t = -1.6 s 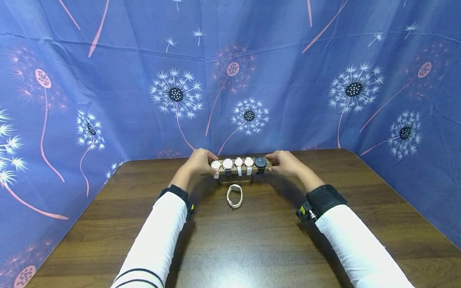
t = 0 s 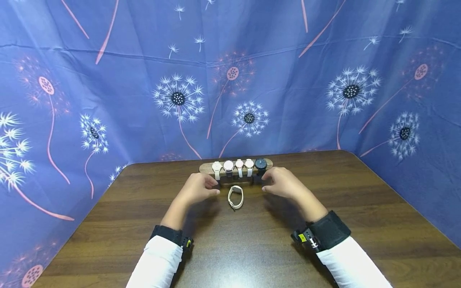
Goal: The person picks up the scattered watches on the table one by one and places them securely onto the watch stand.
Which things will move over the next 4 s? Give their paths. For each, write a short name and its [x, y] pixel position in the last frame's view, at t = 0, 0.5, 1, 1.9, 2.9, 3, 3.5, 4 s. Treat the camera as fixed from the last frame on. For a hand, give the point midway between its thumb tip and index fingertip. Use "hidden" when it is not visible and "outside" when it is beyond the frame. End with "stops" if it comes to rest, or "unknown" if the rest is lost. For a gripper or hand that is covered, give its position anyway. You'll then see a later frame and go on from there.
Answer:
white watch: [236, 197] [236, 197] [236, 197] [240, 195] [242, 169] stops
left hand: [222, 190] [233, 192] [243, 197] [244, 194] [244, 169] [244, 169] [247, 167] [245, 165]
right hand: [268, 185] [262, 191] [263, 190] [262, 189] [248, 171] [248, 171] [248, 168] [245, 168]

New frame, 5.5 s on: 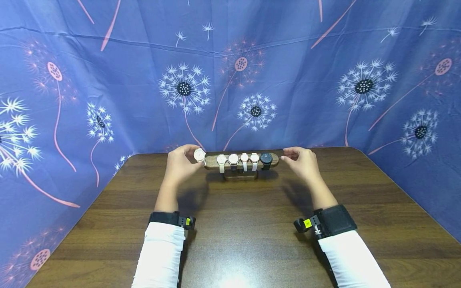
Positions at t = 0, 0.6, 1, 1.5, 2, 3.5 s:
white watch: [200, 156] [199, 164] [203, 164] [204, 163] [206, 163] [210, 162]
left hand: [204, 157] [203, 165] [207, 165] [209, 164] [211, 163] [217, 163]
right hand: [289, 154] [286, 160] [281, 157] stops

